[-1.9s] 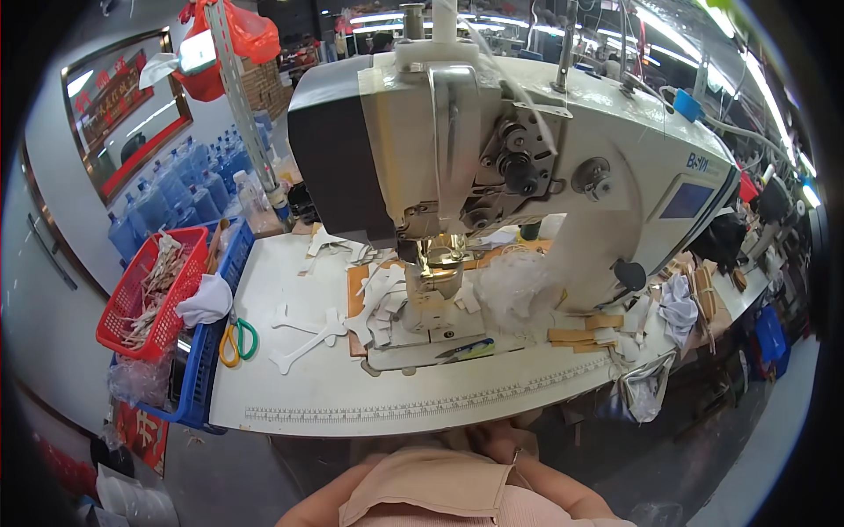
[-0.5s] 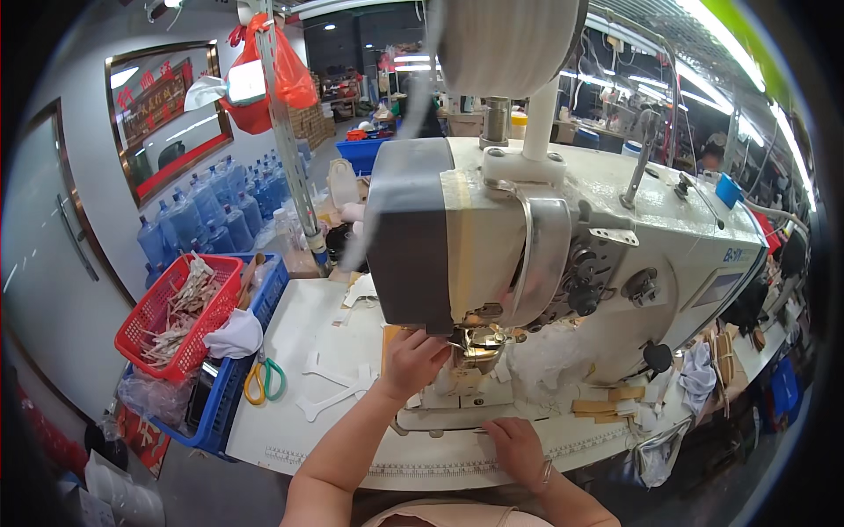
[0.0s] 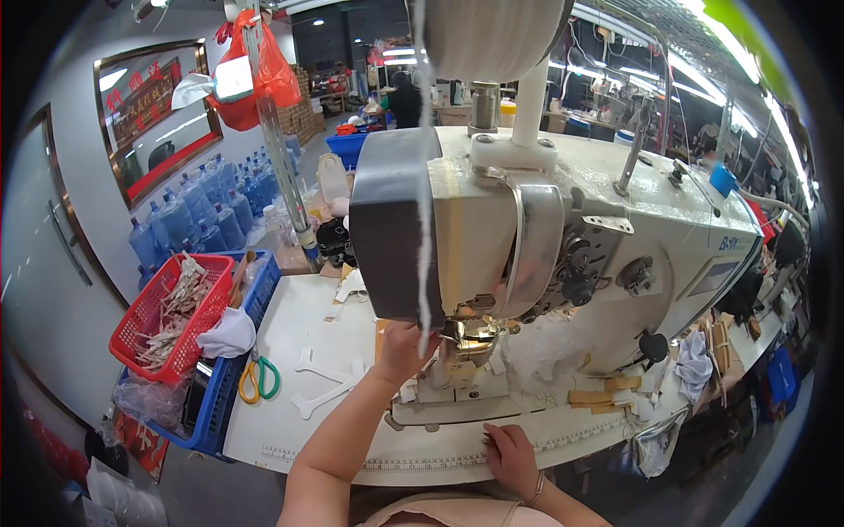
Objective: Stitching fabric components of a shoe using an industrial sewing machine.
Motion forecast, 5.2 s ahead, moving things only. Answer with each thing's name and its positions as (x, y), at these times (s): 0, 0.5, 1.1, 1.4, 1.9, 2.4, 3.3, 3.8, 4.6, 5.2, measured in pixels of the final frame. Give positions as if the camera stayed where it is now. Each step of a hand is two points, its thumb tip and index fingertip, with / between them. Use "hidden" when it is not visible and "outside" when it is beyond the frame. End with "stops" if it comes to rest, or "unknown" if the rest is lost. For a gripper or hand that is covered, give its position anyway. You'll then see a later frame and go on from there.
small dark thread snips: (489, 436) (504, 433) (525, 427) (518, 404) (506, 368) (498, 405) (495, 363) (512, 398) (510, 419) (513, 415)
white bone-shaped fabric piece: hidden (445, 346) (442, 372) (466, 370) (469, 358) (461, 375) (462, 352) (454, 348) (425, 347) (408, 350)
left hand: (438, 335)/(440, 328) (447, 359)/(447, 359) (428, 348)/(431, 340) (446, 372)/(443, 365) (443, 344)/(439, 337) (458, 410)/(452, 396) (439, 343)/(435, 332) (449, 360)/(458, 351) (434, 303)/(433, 300) (398, 374)/(393, 363)
right hand: (489, 447)/(489, 427) (481, 452)/(475, 438) (512, 415)/(507, 407) (487, 384)/(484, 384) (481, 372)/(479, 377) (473, 405)/(474, 407) (469, 358)/(461, 371) (491, 393)/(483, 400) (491, 414)/(486, 418) (493, 413)/(486, 414)

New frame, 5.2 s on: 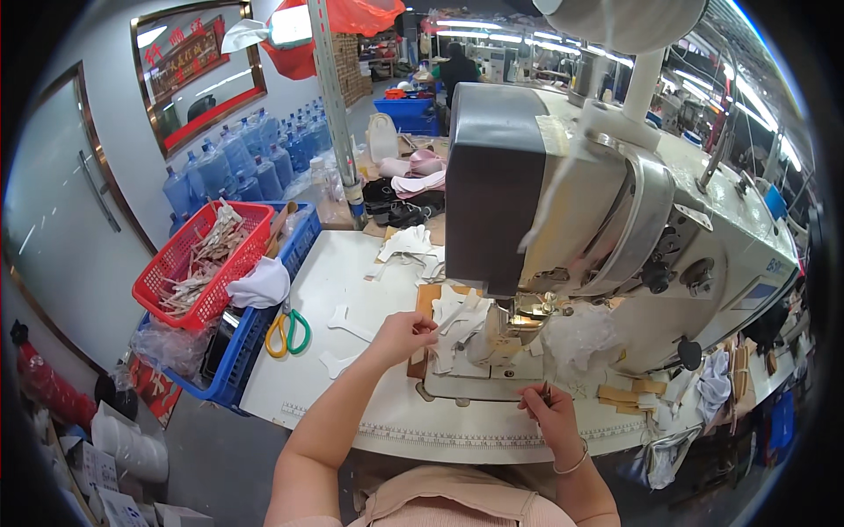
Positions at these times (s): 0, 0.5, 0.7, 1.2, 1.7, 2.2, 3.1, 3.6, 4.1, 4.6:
small dark thread snips: (545, 399) (479, 370) (449, 365) (451, 363) (451, 368) (450, 370) (506, 429) (500, 431) hidden hidden
white bone-shaped fabric piece: (448, 318) (420, 297) (424, 323) (430, 338) (431, 341) (436, 346) (468, 308) (459, 308) stops
white bone-shaped fabric piece: (343, 362) (343, 362) (343, 362) (343, 362) (343, 362) (343, 362) (343, 362) (343, 362) (380, 337) (478, 343)
left hand: (435, 341)/(431, 329) (409, 318)/(411, 311) (410, 344)/(411, 333) unknown
right hand: (525, 394)/(518, 394) (480, 383)/(474, 367) (453, 376)/(450, 354) (445, 371)/(447, 350) (449, 378)/(448, 359) (448, 379)/(447, 359) (505, 437)/(506, 422) (502, 440)/(503, 425) (464, 444)/(463, 430) (446, 452)/(432, 429)

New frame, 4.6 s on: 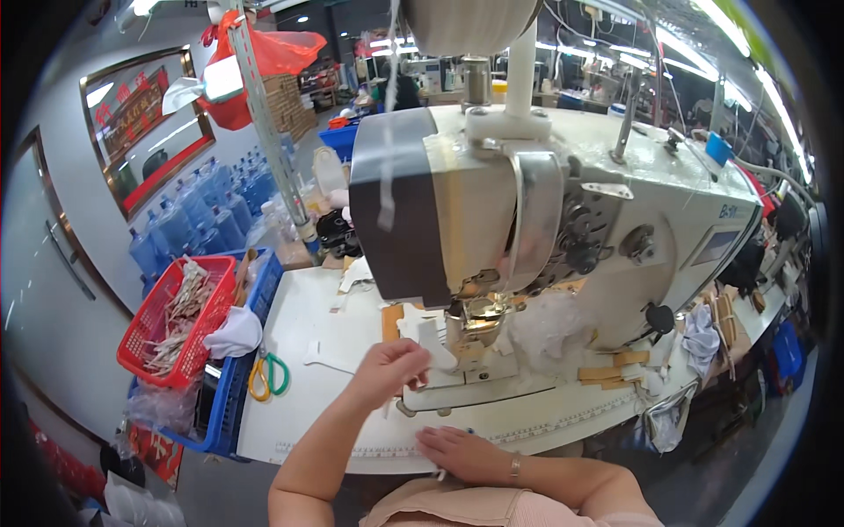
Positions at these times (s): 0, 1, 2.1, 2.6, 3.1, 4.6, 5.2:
small dark thread snips: hidden hidden hidden hidden (565, 362) (511, 337) (510, 341)
white bone-shaped fabric piece: (425, 353) (467, 344) (422, 342) (422, 342) (422, 342) (467, 332) (469, 333)
left hand: (419, 351)/(422, 361) (463, 357)/(455, 341) (470, 479)/(482, 460) (452, 418)/(476, 402) (243, 477)/(238, 465) (453, 351)/(465, 334) (455, 347)/(469, 331)
right hand: (439, 461)/(420, 442) (508, 351)/(493, 329) (557, 405)/(555, 396) (530, 411)/(520, 392) (565, 362)/(564, 351) (479, 337)/(493, 335) (479, 340)/(474, 345)

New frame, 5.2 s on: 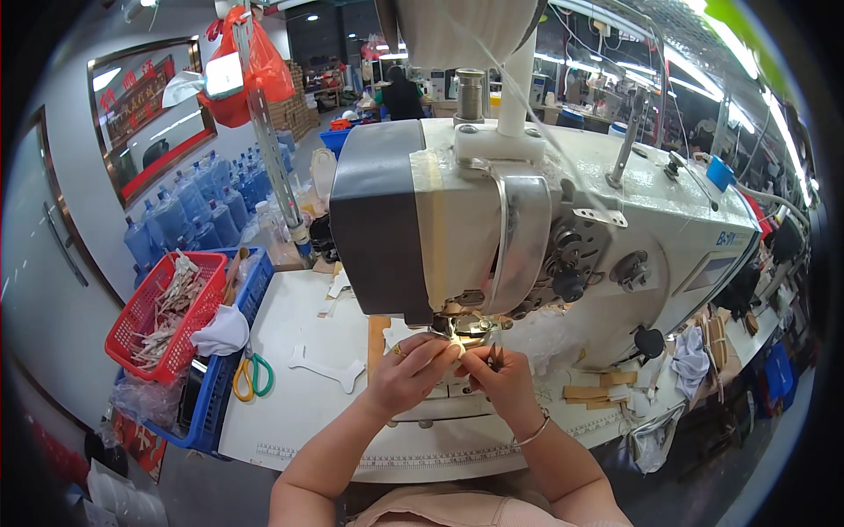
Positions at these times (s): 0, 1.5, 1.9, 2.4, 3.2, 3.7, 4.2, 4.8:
small dark thread snips: (496, 358) (513, 392) (511, 397) (511, 400) (472, 367) hidden hidden hidden
white bone-shaped fabric piece: (455, 348) (445, 335) (443, 335) (438, 334) (446, 354) (449, 344) (445, 343) (452, 336)
left hand: (440, 361)/(454, 347) (431, 344)/(435, 337) (431, 339)/(430, 335) (434, 350)/(438, 339) (439, 345)/(438, 347) (442, 341)/(442, 339) (434, 326)/(434, 329) (427, 328)/(429, 335)
right hand: (465, 356)/(460, 361) (502, 372)/(495, 376) (496, 378)/(490, 384) (495, 381)/(490, 386) (458, 391)/(458, 370) (480, 372)/(466, 349) (492, 354)/(466, 336) (485, 366)/(468, 347)

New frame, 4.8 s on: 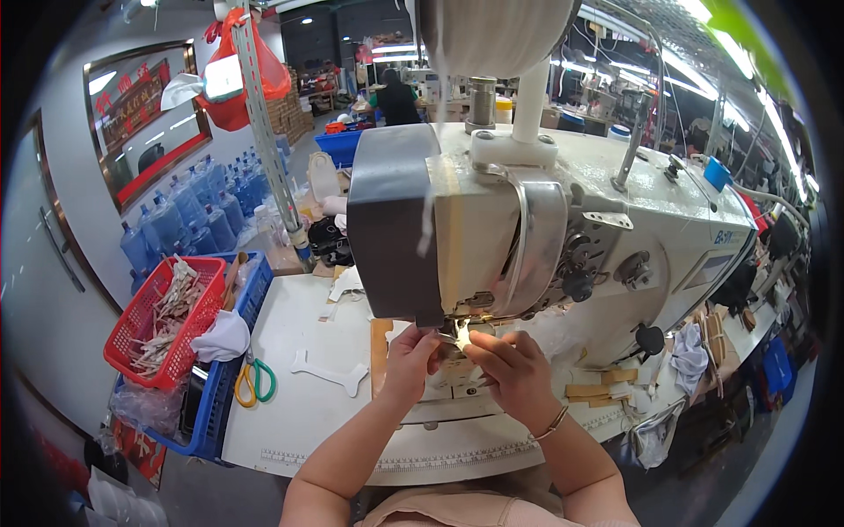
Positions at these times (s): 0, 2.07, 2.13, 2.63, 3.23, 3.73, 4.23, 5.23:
small dark thread snips: hidden hidden hidden (506, 366) (487, 383) hidden hidden (499, 393)
white bone-shaped fabric piece: (455, 337) (447, 333) (444, 332) (407, 375) (455, 371) (464, 355) (457, 364) (438, 338)
left hand: (431, 330)/(433, 337) (435, 327)/(440, 331) (429, 323)/(432, 328) (431, 336)/(433, 334) (432, 350)/(428, 351) (438, 338)/(436, 339) (454, 424)/(465, 408) (426, 334)/(436, 333)
right hand: (489, 367)/(472, 348) (502, 363)/(475, 336) (513, 359)/(490, 333) (499, 355)/(497, 338) (467, 385)/(465, 388) (477, 365)/(473, 371) (467, 395)/(463, 397) (475, 378)/(467, 381)

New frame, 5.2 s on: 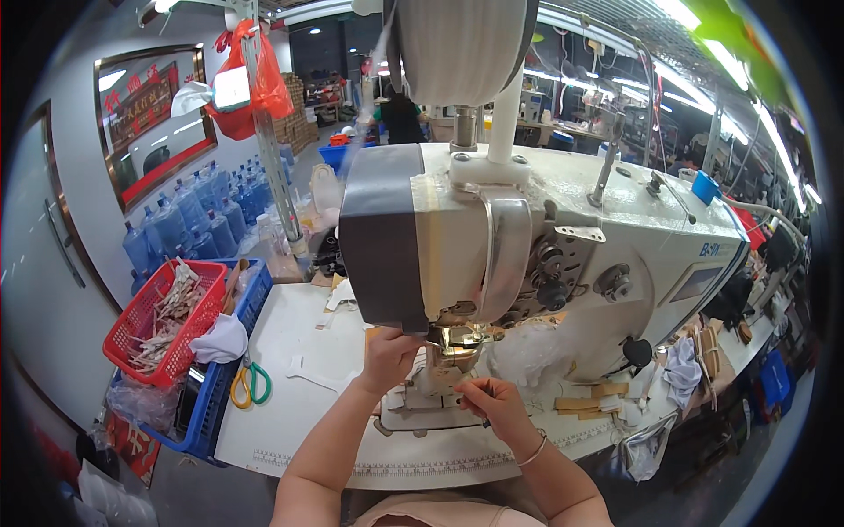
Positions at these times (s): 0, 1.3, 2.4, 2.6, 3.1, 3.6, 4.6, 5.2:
small dark thread snips: (488, 403) (493, 421) (498, 415) (499, 417) (498, 420) (500, 423) hidden hidden
white bone-shaped fabric piece: (430, 348) (438, 363) (422, 360) (419, 364) (424, 352) (417, 377) (448, 372) (449, 373)
left hand: (418, 345)/(428, 344) (426, 363)/(434, 358) (418, 337)/(424, 335) (413, 338)/(419, 335) (422, 377)/(434, 365) (412, 338)/(410, 335) (423, 354)/(419, 340) (438, 401)/(449, 394)
right hand: (465, 388)/(457, 391) (472, 412)/(464, 414) (477, 406)/(468, 404) (477, 409)/(469, 406) (475, 413)/(467, 410) (477, 413)/(468, 411) (453, 384)/(453, 387) (468, 392)/(463, 396)

